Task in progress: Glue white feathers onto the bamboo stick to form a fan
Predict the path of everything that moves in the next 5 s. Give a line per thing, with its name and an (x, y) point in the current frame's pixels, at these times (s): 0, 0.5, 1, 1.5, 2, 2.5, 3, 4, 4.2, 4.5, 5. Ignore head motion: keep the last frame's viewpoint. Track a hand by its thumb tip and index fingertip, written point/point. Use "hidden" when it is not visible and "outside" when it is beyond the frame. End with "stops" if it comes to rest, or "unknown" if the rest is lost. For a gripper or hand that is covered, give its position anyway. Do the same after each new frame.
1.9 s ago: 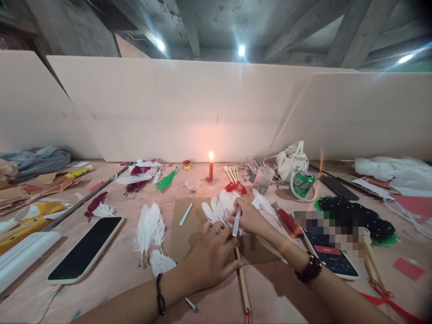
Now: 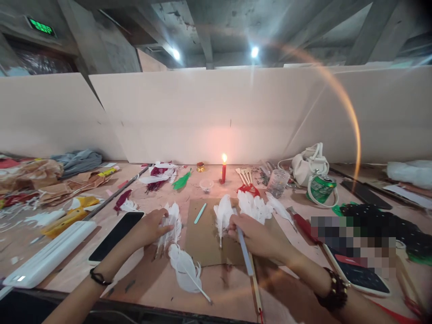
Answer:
translucent glue stick: (245, 250) (237, 246) (228, 262) (257, 232) (280, 210) (279, 206) (274, 210) (266, 220) (274, 218) (291, 202) (279, 215)
bamboo fan handle with white feathers: (252, 267) (252, 267) (252, 267) (250, 257) stops
broad white feather: (186, 269) (186, 269) (186, 269) (186, 269) (186, 269) (186, 269) (192, 277) (250, 197) (252, 201) (254, 211) (248, 205)
small white feather: (223, 214) (215, 218) (215, 222) stops
narrow white feather: hidden hidden hidden (238, 214) (250, 196) (213, 202) (204, 216) stops
right hand: (233, 230)/(235, 233) (228, 233)/(227, 233) (218, 252)/(218, 248) (229, 222)/(245, 219) (251, 200)/(265, 200) (253, 189)/(265, 194) (249, 194)/(259, 199) (241, 218)/(255, 208) (244, 212)/(253, 207) (260, 195)/(276, 195) unknown

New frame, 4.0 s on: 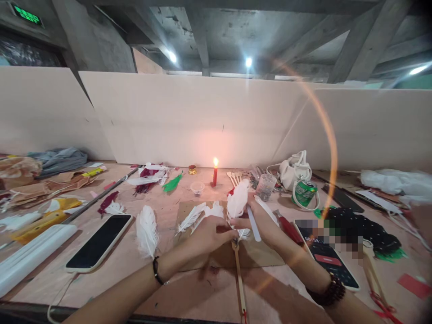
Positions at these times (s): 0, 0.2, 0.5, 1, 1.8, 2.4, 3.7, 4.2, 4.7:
translucent glue stick: (253, 223) (260, 221) (276, 206) (265, 218) (246, 238) (243, 246) (256, 248) (252, 250) (251, 249)
broad white feather: (238, 201) (240, 204) (241, 214) (235, 209) (206, 214) (203, 214) (203, 215) (204, 224) (202, 219)
left hand: (235, 230)/(232, 239) (237, 241)/(236, 249) (236, 245)/(232, 251) (240, 240)/(236, 250) (230, 222)/(227, 236) (226, 217)/(223, 229) (228, 223)/(228, 238) (226, 225)/(233, 228) (227, 223)/(231, 229)
right hand: (229, 221)/(243, 212) (232, 216)/(241, 211) (248, 199)/(263, 199) unknown

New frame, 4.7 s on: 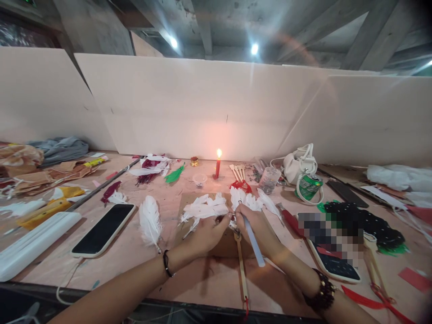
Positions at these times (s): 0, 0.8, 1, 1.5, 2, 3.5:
translucent glue stick: (253, 239) (258, 243) (260, 245) (264, 247) (257, 245) (254, 242)
left hand: (230, 214)/(234, 220) (231, 212)/(225, 228) (231, 213)/(227, 230) unknown

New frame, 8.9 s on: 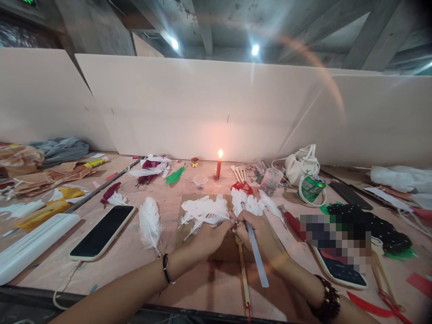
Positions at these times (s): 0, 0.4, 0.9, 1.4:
translucent glue stick: (257, 252) (264, 250) (254, 251) (269, 239)
broad white feather: (205, 211) (205, 208) (205, 210) (194, 197)
left hand: (233, 220)/(234, 227) (231, 218)/(231, 228) (232, 219)/(234, 227) (222, 207)/(223, 212)
right hand: (240, 225)/(242, 233) (238, 220)/(239, 229) (239, 224)/(242, 231) (247, 212)/(245, 219)

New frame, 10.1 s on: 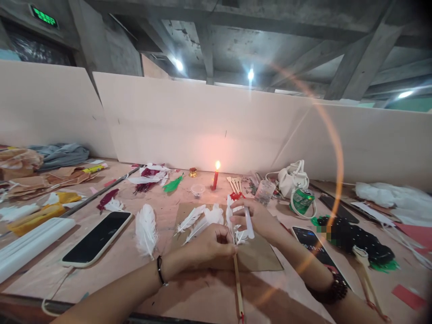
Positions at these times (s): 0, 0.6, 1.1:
translucent glue stick: (249, 222) (260, 217) (262, 216)
left hand: (240, 248)/(231, 251) (243, 244)/(235, 245) (239, 236)/(232, 246)
right hand: (227, 219)/(234, 210) (238, 211)/(254, 207) (239, 208)/(253, 206)

